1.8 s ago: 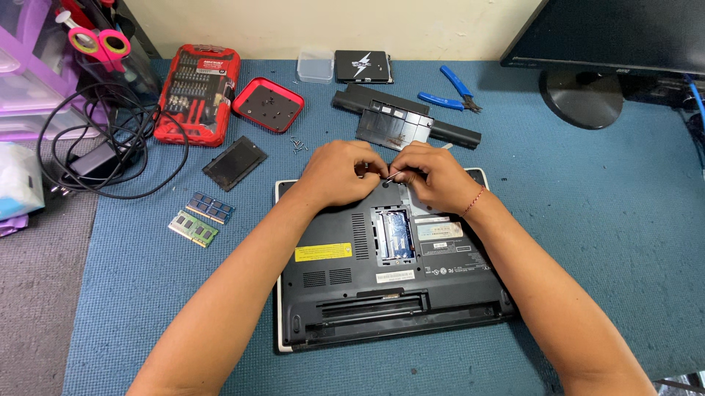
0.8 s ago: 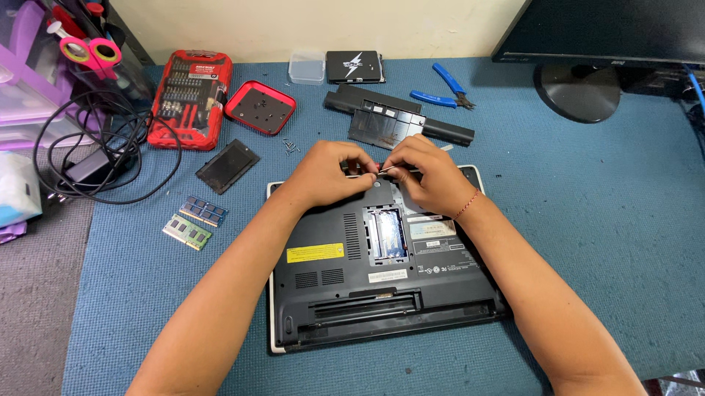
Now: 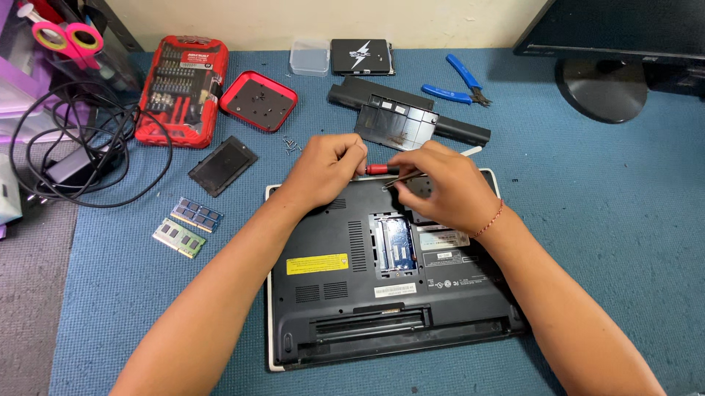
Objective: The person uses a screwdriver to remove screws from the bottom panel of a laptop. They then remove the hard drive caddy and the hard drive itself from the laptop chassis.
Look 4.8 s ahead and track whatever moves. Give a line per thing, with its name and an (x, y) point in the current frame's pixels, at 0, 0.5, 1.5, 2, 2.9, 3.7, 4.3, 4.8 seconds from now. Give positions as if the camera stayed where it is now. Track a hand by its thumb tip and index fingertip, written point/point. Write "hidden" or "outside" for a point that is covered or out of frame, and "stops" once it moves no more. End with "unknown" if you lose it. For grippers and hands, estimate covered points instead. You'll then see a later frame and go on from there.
metal tweezers: (425, 171) (434, 171) (451, 152) (433, 168) (441, 176) (419, 182) (312, 189) (325, 184)
left hand: (360, 147)/(364, 170) (366, 152)/(372, 164) (381, 190)/(391, 178) (369, 179)/(377, 178) (363, 171)/(371, 175) (264, 209)/(275, 184) (244, 187)/(251, 174) (245, 185)/(248, 175)
right hand: (398, 183)/(393, 164) (398, 182)/(391, 169) (415, 156)/(412, 146) (396, 194)/(398, 185) (395, 205)/(395, 198) (394, 203)/(385, 189) (292, 190)/(290, 190) (298, 192)/(297, 190)

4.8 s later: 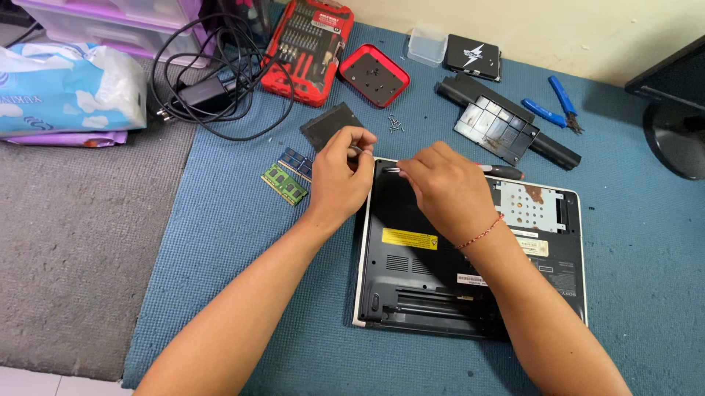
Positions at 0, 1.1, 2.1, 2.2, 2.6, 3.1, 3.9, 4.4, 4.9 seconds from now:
metal tweezers: (434, 168) (425, 166) (421, 160) (419, 161) (433, 163) (435, 164) (437, 159) (435, 165) (457, 158)
left hand: (364, 150)/(371, 142) (367, 153)/(377, 146) (364, 155)/(377, 147) (360, 154)/(375, 146) (382, 160)/(388, 154) (371, 144)/(379, 145) (366, 146)/(374, 146) (369, 146)/(376, 146) (384, 160)/(388, 158)
right hand: (406, 169)/(405, 167) (398, 168)/(401, 168) (390, 166)/(394, 166) (390, 164)/(395, 166) (402, 162)/(405, 162) (406, 163)/(408, 163) (397, 164)/(401, 165) (402, 167)/(405, 165) (419, 154)/(423, 153)

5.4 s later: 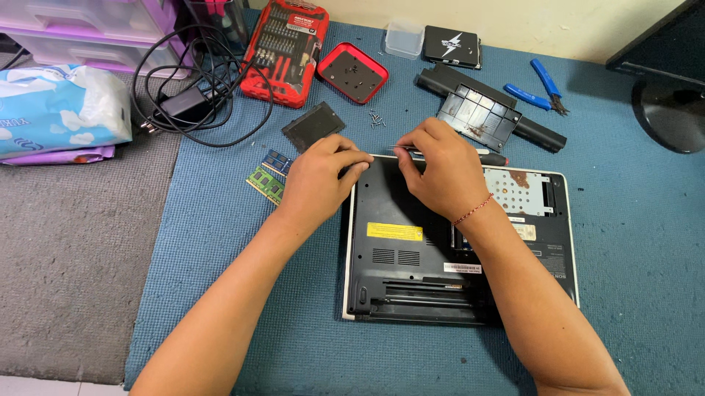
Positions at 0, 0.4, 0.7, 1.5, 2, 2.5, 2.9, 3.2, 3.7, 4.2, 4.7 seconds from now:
metal tweezers: (436, 150) (437, 149) (436, 151) (437, 152) (413, 151) (415, 153) (407, 149) (415, 146) (438, 144) stops
left hand: (364, 163)/(368, 161) (364, 167)/(369, 164) (364, 165)/(369, 161) (364, 163)/(369, 164) (352, 152)/(354, 157) (351, 154)/(354, 156) (350, 157)/(355, 156) (352, 155)/(356, 157) (364, 155)/(364, 158) (363, 163)/(366, 160) (367, 164)/(367, 163)
right hand: (399, 149)/(402, 148) (401, 150)/(404, 147) (399, 151)/(403, 148) (399, 153)/(404, 150) (382, 161)/(384, 160) (381, 163)/(387, 163) (376, 157)/(383, 167) (381, 156)/(387, 163) (397, 141)/(399, 142) (396, 144)/(396, 144) (396, 147)/(396, 145)

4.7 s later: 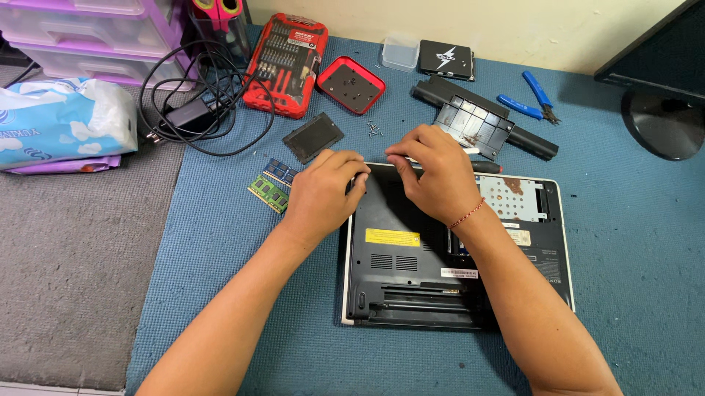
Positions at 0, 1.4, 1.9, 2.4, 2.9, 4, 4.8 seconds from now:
metal tweezers: (432, 153) (425, 158) (461, 153) (593, 180) (594, 196) (612, 205) hidden
left hand: (365, 172)/(365, 171) (349, 179)/(367, 179) (342, 181)/(367, 170) (343, 173)/(372, 169) (350, 172)/(376, 168) (344, 173)/(372, 161) (345, 171)/(376, 159)
right hand: (392, 155)/(392, 153) (391, 158)/(390, 156) (420, 149)/(417, 144) (554, 165)/(559, 160) (565, 171)/(566, 176) (569, 179)/(569, 179) (558, 186)/(564, 179)

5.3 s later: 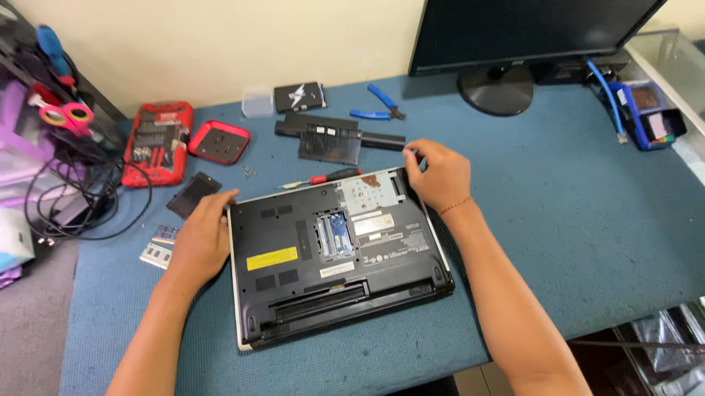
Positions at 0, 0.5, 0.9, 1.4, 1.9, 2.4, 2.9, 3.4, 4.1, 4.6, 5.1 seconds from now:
red and black screwdriver: (318, 179) (318, 179) (312, 173) (308, 157) (295, 149) (288, 132) (295, 138) (312, 143) (354, 86) (351, 92) (352, 96)
black drive bay cover with shiny lining: (331, 143) (331, 143) (331, 143) (331, 143) (329, 146) (323, 151) (315, 168) (315, 168) (320, 166) stops
left hand: (218, 219)/(236, 190) (282, 197)/(281, 166) (266, 165)/(278, 153) (282, 166)/(286, 162) (276, 159)/(277, 157) (266, 152)/(267, 147) (270, 153)/(271, 149) (274, 155)/(275, 153) (311, 155)/(311, 156) stops
right hand: (409, 148)/(409, 147) (350, 158)/(352, 157) (341, 162)/(353, 167) (348, 127)/(357, 162) (363, 117)/(358, 129) (354, 148)/(352, 133) (343, 142)/(337, 124) (348, 127)/(342, 123) (389, 104)/(393, 97) (388, 101)/(388, 97) (391, 100)/(389, 101)

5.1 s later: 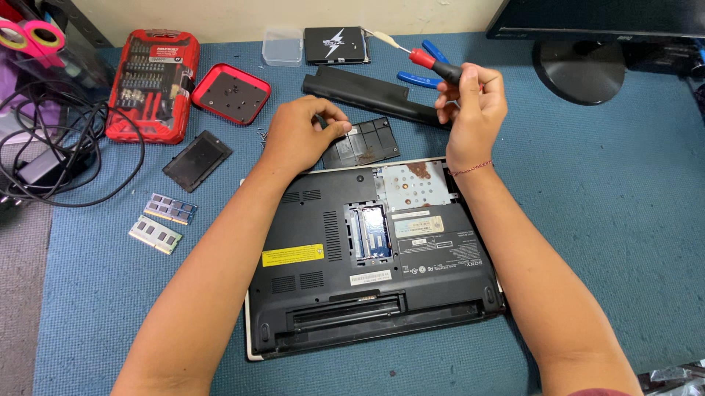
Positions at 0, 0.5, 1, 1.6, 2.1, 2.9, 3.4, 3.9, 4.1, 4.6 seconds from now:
red and black screwdriver: (423, 58) (426, 67) (428, 84) (426, 88) (425, 90) (425, 91) (425, 90) (425, 89) (425, 91) (432, 85)
left hand: (348, 126)/(347, 124) (350, 128)/(348, 125) (347, 127)/(347, 125) (345, 125)/(347, 127) (351, 129)/(341, 131) (343, 121)/(347, 124) (330, 112)/(336, 119) (338, 113)/(340, 120) (342, 121)/(347, 120) (351, 111)/(353, 106)
right hand: (470, 70)/(464, 70) (482, 68)/(469, 80) (494, 68)/(469, 84) (492, 69)/(467, 85) (491, 69)/(465, 86) (491, 69)/(464, 85) (492, 67)/(465, 85) (491, 67)/(465, 85) (491, 68)/(465, 85) (504, 66)/(473, 78)

